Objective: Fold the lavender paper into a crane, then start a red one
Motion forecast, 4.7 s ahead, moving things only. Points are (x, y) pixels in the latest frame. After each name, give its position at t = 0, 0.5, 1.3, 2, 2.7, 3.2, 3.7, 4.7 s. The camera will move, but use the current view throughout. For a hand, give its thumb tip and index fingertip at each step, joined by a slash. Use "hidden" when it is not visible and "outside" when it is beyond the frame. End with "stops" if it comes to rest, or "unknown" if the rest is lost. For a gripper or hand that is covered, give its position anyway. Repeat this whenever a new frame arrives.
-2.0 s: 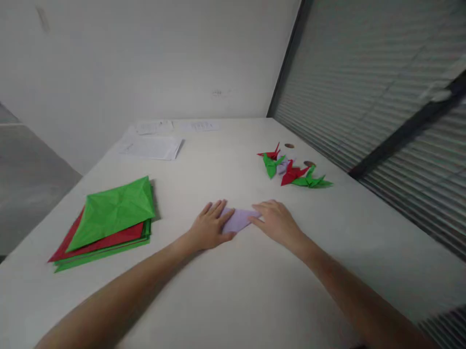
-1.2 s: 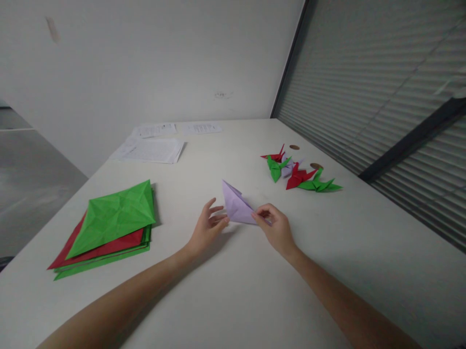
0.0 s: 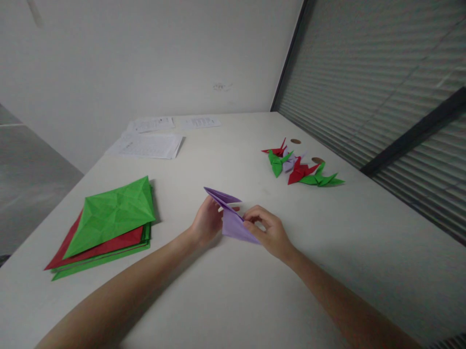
lavender origami paper: (233, 216) (232, 224) (239, 221) (248, 234) (250, 232) (241, 221) (244, 225) (249, 222)
left hand: (220, 191)/(230, 200) (222, 194)/(230, 205) (226, 203)/(235, 206) (233, 204)/(233, 198) (235, 204)/(241, 212) (229, 198)/(234, 203) (240, 209)/(241, 217) (244, 217)/(241, 226)
right hand: (245, 222)/(246, 224) (245, 224)/(242, 222) (251, 220)/(244, 223) (243, 242)/(228, 224) unknown

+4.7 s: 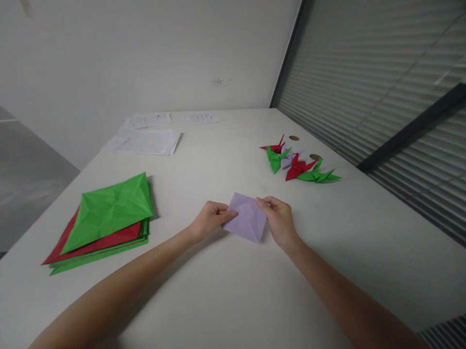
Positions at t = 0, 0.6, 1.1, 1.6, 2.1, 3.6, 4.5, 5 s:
lavender origami paper: (246, 217) (249, 209) (238, 222) (231, 205) (244, 203) (238, 191) (235, 201) (239, 208)
left hand: (241, 212)/(238, 221) (236, 211)/(235, 211) (238, 209)/(236, 210) (223, 191)/(222, 201) (230, 204)/(229, 204) (236, 210)/(226, 214) (221, 193)/(222, 197) (222, 214)/(234, 213)
right hand: (254, 199)/(256, 206) (261, 194)/(262, 201) (246, 207)/(246, 208) (238, 214)/(246, 221) (256, 198)/(255, 202) (253, 201)/(258, 210) (247, 204)/(253, 214) (255, 206)/(246, 205)

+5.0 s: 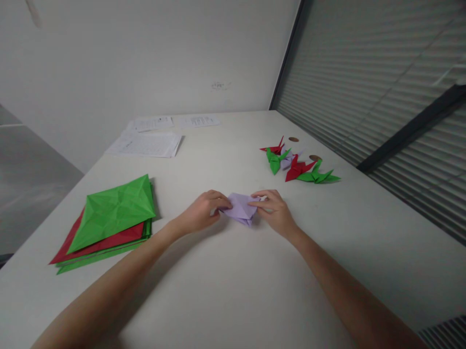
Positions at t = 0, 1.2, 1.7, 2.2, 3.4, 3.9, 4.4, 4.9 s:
lavender origami paper: (240, 208) (235, 214) (236, 213) (230, 210) (243, 222) (232, 209) (240, 215) (243, 216)
left hand: (223, 215)/(235, 213) (239, 239)/(240, 208) (236, 230)/(240, 210) (234, 225)/(233, 220) (237, 231)/(242, 225) (233, 223)/(234, 220) (239, 240)/(244, 225) (230, 235)/(237, 236)
right hand: (255, 206)/(247, 206) (251, 215)/(239, 213) (245, 212)/(244, 209) (245, 212)/(239, 206) (250, 211)/(242, 206) (248, 216)/(237, 215) (249, 213)/(245, 215) (250, 210)/(246, 209)

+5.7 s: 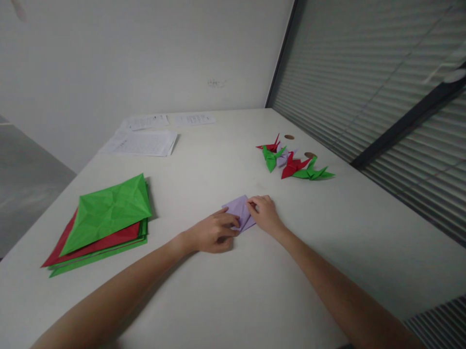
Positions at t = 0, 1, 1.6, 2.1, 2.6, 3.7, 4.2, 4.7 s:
left hand: (228, 241)/(240, 241) (233, 239)/(249, 236) (238, 245)/(250, 240) (238, 245)/(250, 242) (236, 241)/(251, 238) (241, 248)/(252, 233) stops
right hand: (248, 204)/(246, 207) (246, 203)/(245, 205) (245, 203)/(244, 205) (244, 204)/(243, 205) (244, 204)/(244, 205) (244, 205)/(242, 203) (245, 207)/(249, 216) (253, 195)/(254, 202)

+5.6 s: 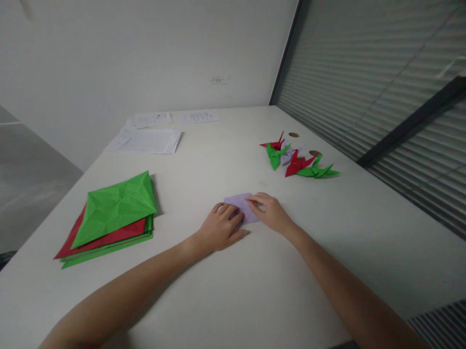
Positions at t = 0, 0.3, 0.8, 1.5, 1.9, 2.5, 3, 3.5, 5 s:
left hand: (248, 234)/(245, 218) (246, 234)/(245, 218) (247, 236)/(246, 221) (244, 233)/(247, 220) (244, 233)/(245, 223) (237, 224)/(241, 220) (235, 218)/(237, 214) (234, 218)/(236, 212) (238, 220)/(238, 209)
right hand: (250, 204)/(245, 202) (251, 204)/(252, 196) (251, 205)/(253, 196) (253, 204)/(251, 194) (250, 206)/(250, 204) (248, 209)/(235, 205) (247, 213)/(233, 208) (246, 214)/(233, 209) (246, 217)/(234, 211)

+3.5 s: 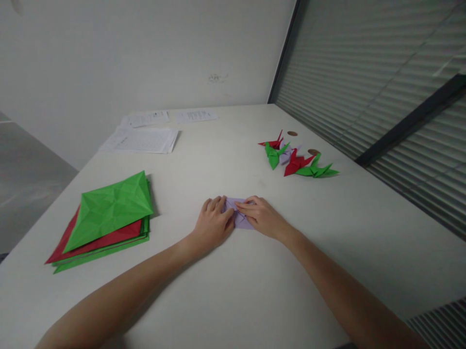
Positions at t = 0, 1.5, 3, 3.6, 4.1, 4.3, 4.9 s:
left hand: (233, 219)/(234, 212) (236, 220)/(237, 209) (233, 218)/(236, 209) (237, 220)/(237, 215) (231, 215)/(233, 196) (231, 217)/(224, 186) (224, 212)/(228, 215)
right hand: (245, 214)/(231, 209) (244, 217)/(233, 211) (245, 226)/(243, 219) (247, 212)/(248, 203) (245, 216)/(245, 200) (244, 215)/(242, 193) (244, 217)/(239, 222)

